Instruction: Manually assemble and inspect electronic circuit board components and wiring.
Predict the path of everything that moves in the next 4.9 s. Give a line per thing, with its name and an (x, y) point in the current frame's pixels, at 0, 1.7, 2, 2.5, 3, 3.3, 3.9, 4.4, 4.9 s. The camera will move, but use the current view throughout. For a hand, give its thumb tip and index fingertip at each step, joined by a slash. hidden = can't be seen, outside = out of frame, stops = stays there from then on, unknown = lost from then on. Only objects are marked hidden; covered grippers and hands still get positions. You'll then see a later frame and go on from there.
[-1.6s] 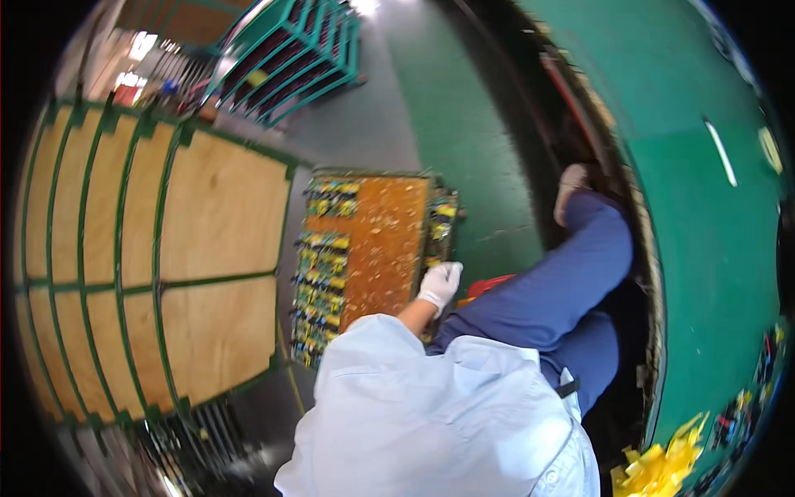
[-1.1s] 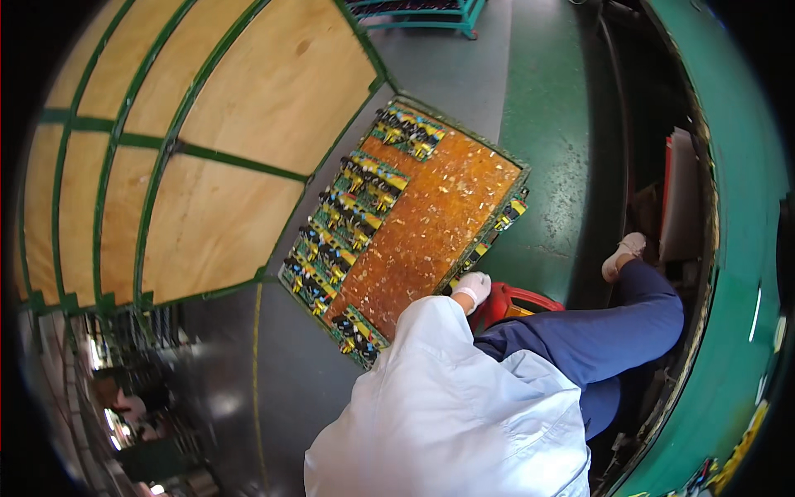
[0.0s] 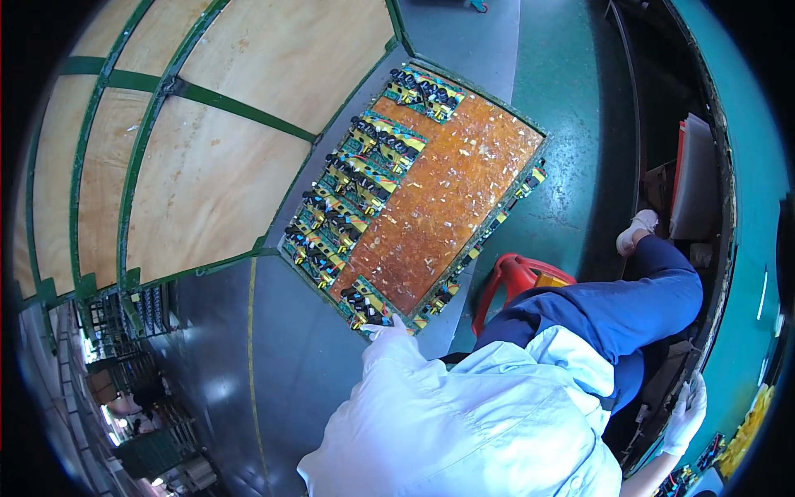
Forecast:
large green circuit board: (366, 308) (717, 387) (704, 374) (730, 394) (725, 391) (725, 392) (725, 390) (727, 392) (732, 395)
left hand: (397, 317)/(357, 328) (689, 307)/(685, 334) (689, 296)/(689, 340) (676, 348)/(680, 345) (676, 337)/(677, 337) (679, 339)/(680, 341) (677, 337)/(678, 340) (680, 339)/(680, 341) (682, 345)/(682, 345)
right hand: (687, 385)/(695, 370) (654, 411)/(669, 410) (655, 415)/(675, 411) (653, 412)/(673, 406) (651, 409)/(668, 400) (657, 404)/(674, 397) (655, 407)/(671, 399) (657, 404)/(678, 387) (669, 399)/(689, 381)

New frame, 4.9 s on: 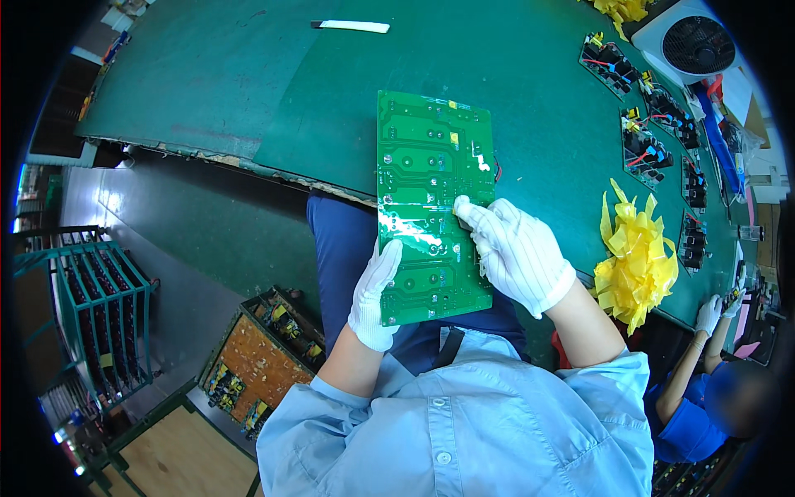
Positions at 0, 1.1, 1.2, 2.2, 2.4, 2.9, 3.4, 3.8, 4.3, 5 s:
small metal blade: hidden hidden hidden (462, 156) (459, 155) (459, 137) (459, 120) stops
left hand: (390, 248)/(405, 219) (369, 246)/(395, 229) (368, 248)/(393, 231) (382, 247)/(405, 233) (383, 252)/(408, 237) (382, 248)/(405, 236) (382, 245)/(408, 233) (381, 245)/(408, 234) (384, 244)/(414, 233) (380, 238)/(406, 225)
right hand: (484, 237)/(461, 200) (481, 219)/(460, 189) (492, 203)/(467, 176) (476, 167)/(480, 162) (476, 165)/(473, 161) (473, 155)/(456, 131) (474, 131)/(460, 101) (471, 134)/(470, 100) (472, 133)/(472, 97) (469, 120)/(449, 107)

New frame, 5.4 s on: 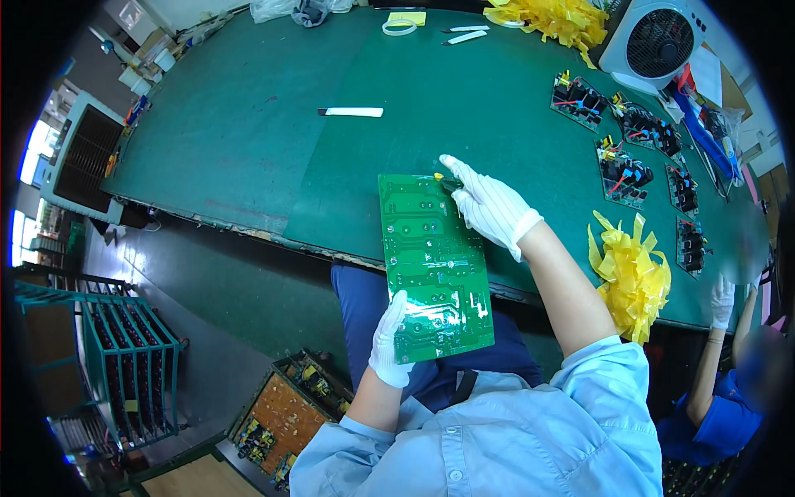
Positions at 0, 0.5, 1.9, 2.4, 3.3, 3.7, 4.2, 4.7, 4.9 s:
large green circuit board: (436, 266) (442, 266) (452, 210) (440, 234) stops
small metal blade: (448, 185) hidden (583, 300) (526, 278) (514, 281) (511, 278) (506, 267) (502, 257) hidden
left hand: (390, 296)/(414, 282) (391, 296)/(416, 286) (401, 276)/(430, 212) (423, 294)/(415, 227) (491, 284)/(492, 244) (486, 284)/(495, 247) (482, 289)/(496, 261) stops
right hand: (459, 190)/(444, 161) (467, 183)/(451, 169) (572, 305)/(587, 273) (532, 290)/(534, 270) (523, 291)/(517, 275) (521, 291)/(516, 277) (515, 276)/(515, 254) (513, 276)/(500, 256) (511, 274)/(497, 259)

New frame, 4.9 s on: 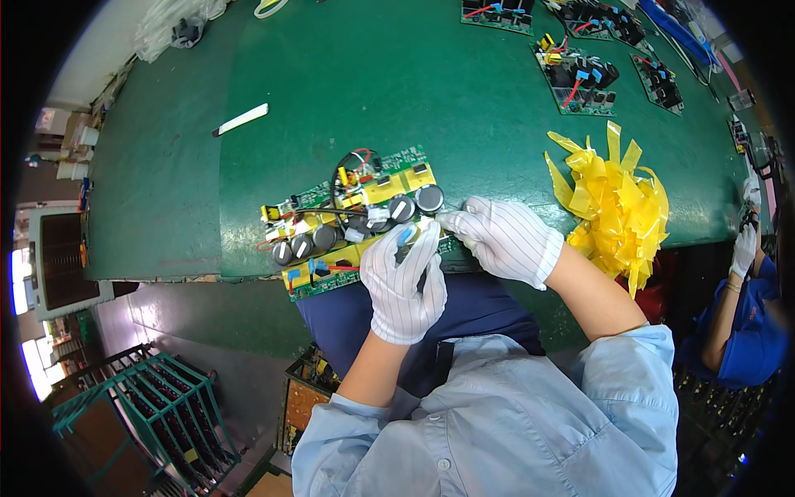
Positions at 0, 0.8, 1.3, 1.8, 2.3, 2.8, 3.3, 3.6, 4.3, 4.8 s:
large green circuit board: (358, 225) (360, 219) (347, 226) (348, 224) (359, 215) (358, 212) (356, 217) (359, 221) (383, 230) (397, 225)
long yellow tape strip: (338, 258) (380, 240) (326, 257) (332, 234) (333, 224) (339, 214) (313, 250) (292, 276) (625, 251) hidden
left hand: (428, 262)/(431, 229) (344, 214)/(327, 203) (328, 227)/(321, 197) (375, 246)/(330, 224) (375, 244)/(358, 236) (370, 232)/(346, 223) (380, 258)/(361, 251) (349, 274)/(283, 270) (374, 311)/(309, 293) (384, 243)/(365, 197)
right hand: (463, 236)/(443, 222) (466, 215)/(425, 196) (428, 226)/(364, 207) (415, 188)/(358, 169) (416, 163)/(365, 153) (413, 148)/(370, 140) (402, 172)/(348, 160) (410, 189)/(339, 177) (657, 252)/(654, 225) (629, 299)/(648, 245)

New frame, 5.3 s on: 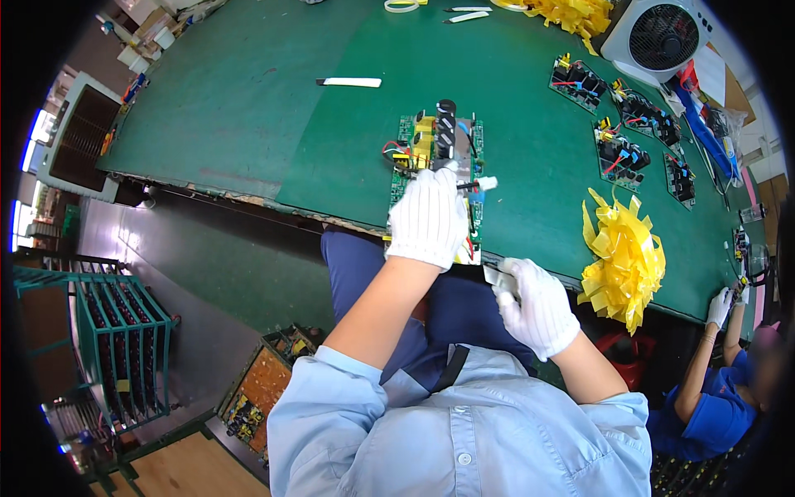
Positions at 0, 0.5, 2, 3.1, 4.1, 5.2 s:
small metal blade: (494, 277) (459, 275) hidden (554, 271) (516, 279) (512, 275)
short yellow tape strip: (466, 252) (462, 240) (449, 271) hidden hidden hidden
left hand: (457, 193)/(445, 180) (454, 180)/(444, 156) (449, 172)/(452, 156) (440, 275)/(413, 237) (358, 226)/(379, 192) (339, 176)/(323, 157)
right hand: (502, 292)/(506, 266) (469, 291)/(466, 247) (497, 318)/(479, 276) (540, 277)/(552, 229) (511, 291)/(531, 250) (505, 283)/(523, 244)

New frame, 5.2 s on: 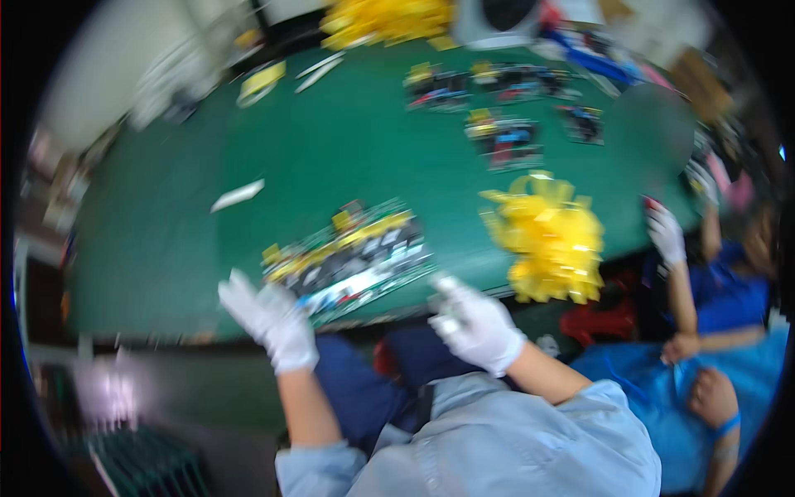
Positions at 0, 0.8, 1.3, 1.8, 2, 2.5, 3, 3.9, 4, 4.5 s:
small metal blade: (441, 311) hidden hidden hidden hidden hidden hidden hidden hidden (391, 288)
left hand: (251, 291)/(233, 276) (355, 315)/(340, 301) (351, 326)/(344, 309) (355, 326)/(356, 315) (360, 326)/(358, 311) (371, 336)/(354, 322) (374, 335)/(358, 324) (377, 337)/(362, 326) (376, 337)/(363, 326) (367, 322)/(355, 301)
right hand: (438, 321)/(438, 278) (395, 273)/(367, 256) (373, 275)/(356, 266) (374, 293)/(365, 275) (377, 292)/(369, 276) (381, 295)/(372, 284) (383, 297)/(373, 288) (387, 301)/(379, 289) (388, 298)/(379, 288) (406, 295)/(388, 264)

